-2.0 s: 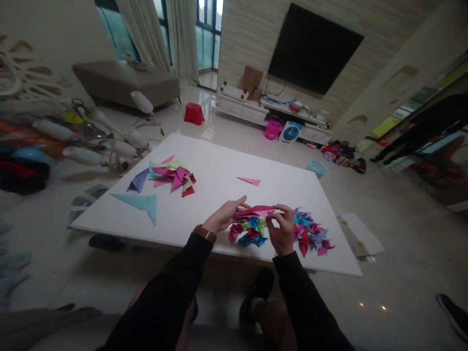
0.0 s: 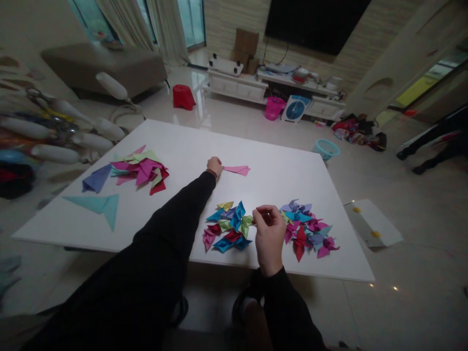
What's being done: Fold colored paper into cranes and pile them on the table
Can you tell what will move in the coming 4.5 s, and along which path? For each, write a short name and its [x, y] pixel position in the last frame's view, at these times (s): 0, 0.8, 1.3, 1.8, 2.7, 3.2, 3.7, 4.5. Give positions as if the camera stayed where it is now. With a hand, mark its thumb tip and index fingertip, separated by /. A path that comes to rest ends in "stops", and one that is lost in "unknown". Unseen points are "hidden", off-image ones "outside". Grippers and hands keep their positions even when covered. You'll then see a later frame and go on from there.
light blue folded paper plane: [88, 204] [81, 203] hidden hidden [239, 212] [229, 214] [228, 208] [226, 164]
left hand: [223, 168]/[221, 164] [101, 211]/[98, 208] unknown
right hand: [253, 210]/[256, 212] [236, 216]/[237, 217] [238, 214]/[239, 215] [237, 215]/[238, 216] [232, 206]/[235, 204] [227, 210]/[232, 213] [239, 202]/[242, 202] [231, 167]/[233, 168]

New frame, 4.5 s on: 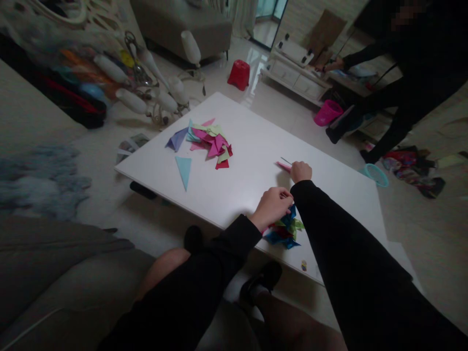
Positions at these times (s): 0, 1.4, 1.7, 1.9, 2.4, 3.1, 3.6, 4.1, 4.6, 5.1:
light blue folded paper plane: [288, 163] [293, 172] stops
light blue folded paper plane: [184, 170] hidden [245, 176] [303, 205] [339, 207] [360, 220] [368, 228] [333, 187] [316, 181] [326, 182]
magenta paper pinwheel: [213, 143] [213, 143] [213, 143] [213, 143] [213, 143] [213, 143] [213, 143] [213, 143] [213, 143] [221, 136]
left hand: [291, 199]/[295, 201] [275, 178]/[280, 180] [274, 174]/[280, 174] [289, 193]/[289, 188] [334, 222]/[316, 218] [321, 215]/[312, 209] [310, 219]/[313, 218] [298, 170]/[297, 171] [290, 178]/[288, 177] unknown

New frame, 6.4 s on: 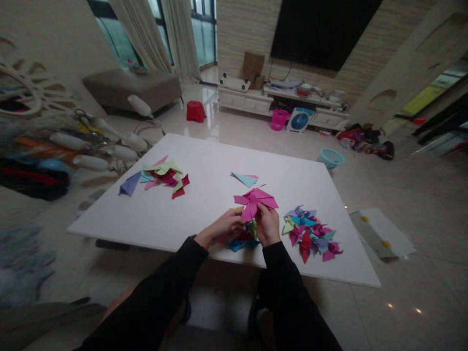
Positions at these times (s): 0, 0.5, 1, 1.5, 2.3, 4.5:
magenta paper pinwheel: [254, 202] [239, 206] [242, 207] [239, 208] [236, 202] [227, 197]
left hand: [247, 225]/[249, 220] [237, 203]/[236, 205] [239, 200]/[241, 200] [243, 208]/[239, 204] [240, 205]/[236, 204] [231, 197]/[229, 196]
right hand: [256, 202]/[260, 204] [247, 208]/[249, 210] [246, 206]/[250, 202] [243, 206]/[244, 204] [242, 207]/[245, 207] [257, 201]/[259, 204]

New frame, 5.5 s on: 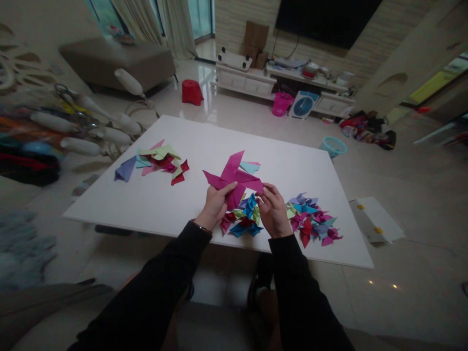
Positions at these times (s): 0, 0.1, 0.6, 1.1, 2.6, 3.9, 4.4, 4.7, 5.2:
magenta paper pinwheel: [235, 180] [235, 181] [235, 180] [235, 179] [255, 188] [294, 175] stops
left hand: [239, 183]/[232, 178] [240, 184]/[234, 179] [238, 181]/[232, 177] [236, 180]/[231, 179] [249, 192]/[242, 187] [240, 186]/[236, 184] [239, 188]/[236, 186] [231, 184]/[228, 182] [197, 169]/[192, 168]
right hand: [263, 189]/[265, 185] [260, 189]/[264, 188] [262, 187]/[263, 192] [260, 191]/[264, 191] [263, 192]/[265, 192] [306, 176]/[309, 172] unknown

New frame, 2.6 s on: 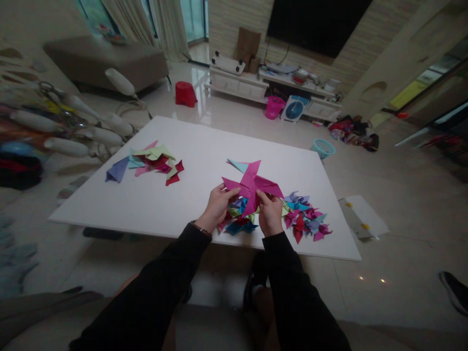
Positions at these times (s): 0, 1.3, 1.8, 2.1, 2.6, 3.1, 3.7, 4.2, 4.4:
magenta paper pinwheel: [250, 186] [287, 174] stops
light green paper pinwheel: [154, 153] [154, 153] [154, 153] [154, 153] [154, 153] [189, 147] [240, 192] [235, 189] [234, 188]
left hand: [244, 189]/[237, 185] [236, 183]/[231, 182] [235, 185]/[231, 184] [227, 181]/[224, 180] [193, 167]/[188, 165] [195, 172]/[192, 172] [217, 175]/[238, 179] [236, 190]/[236, 182] [235, 188]/[234, 182]
right hand: [257, 189]/[259, 189] [298, 174]/[301, 171] unknown

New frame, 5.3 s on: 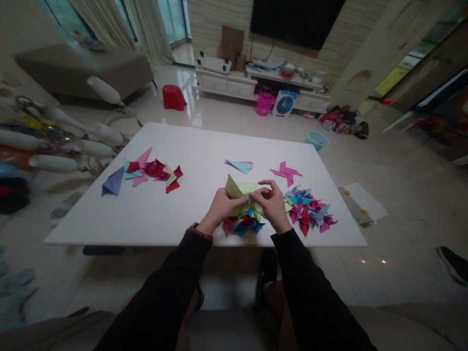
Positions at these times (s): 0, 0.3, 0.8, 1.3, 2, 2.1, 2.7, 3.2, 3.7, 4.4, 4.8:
left hand: [252, 198]/[248, 190] [246, 193]/[242, 188] [245, 193]/[240, 190] [246, 193]/[243, 188] [245, 197]/[243, 188] [245, 197]/[243, 188] [248, 204]/[245, 193] [250, 204]/[249, 195] [247, 199]/[246, 187] [250, 199]/[247, 198] [248, 195]/[245, 201]
right hand: [250, 193]/[259, 184] [245, 199]/[258, 185] [252, 193]/[251, 196] [245, 197]/[243, 196] [253, 193]/[252, 192] [256, 191]/[258, 191] [249, 203]/[249, 203] [250, 202]/[249, 202] [252, 199]/[250, 199] [248, 199]/[248, 201] [246, 202]/[245, 204]

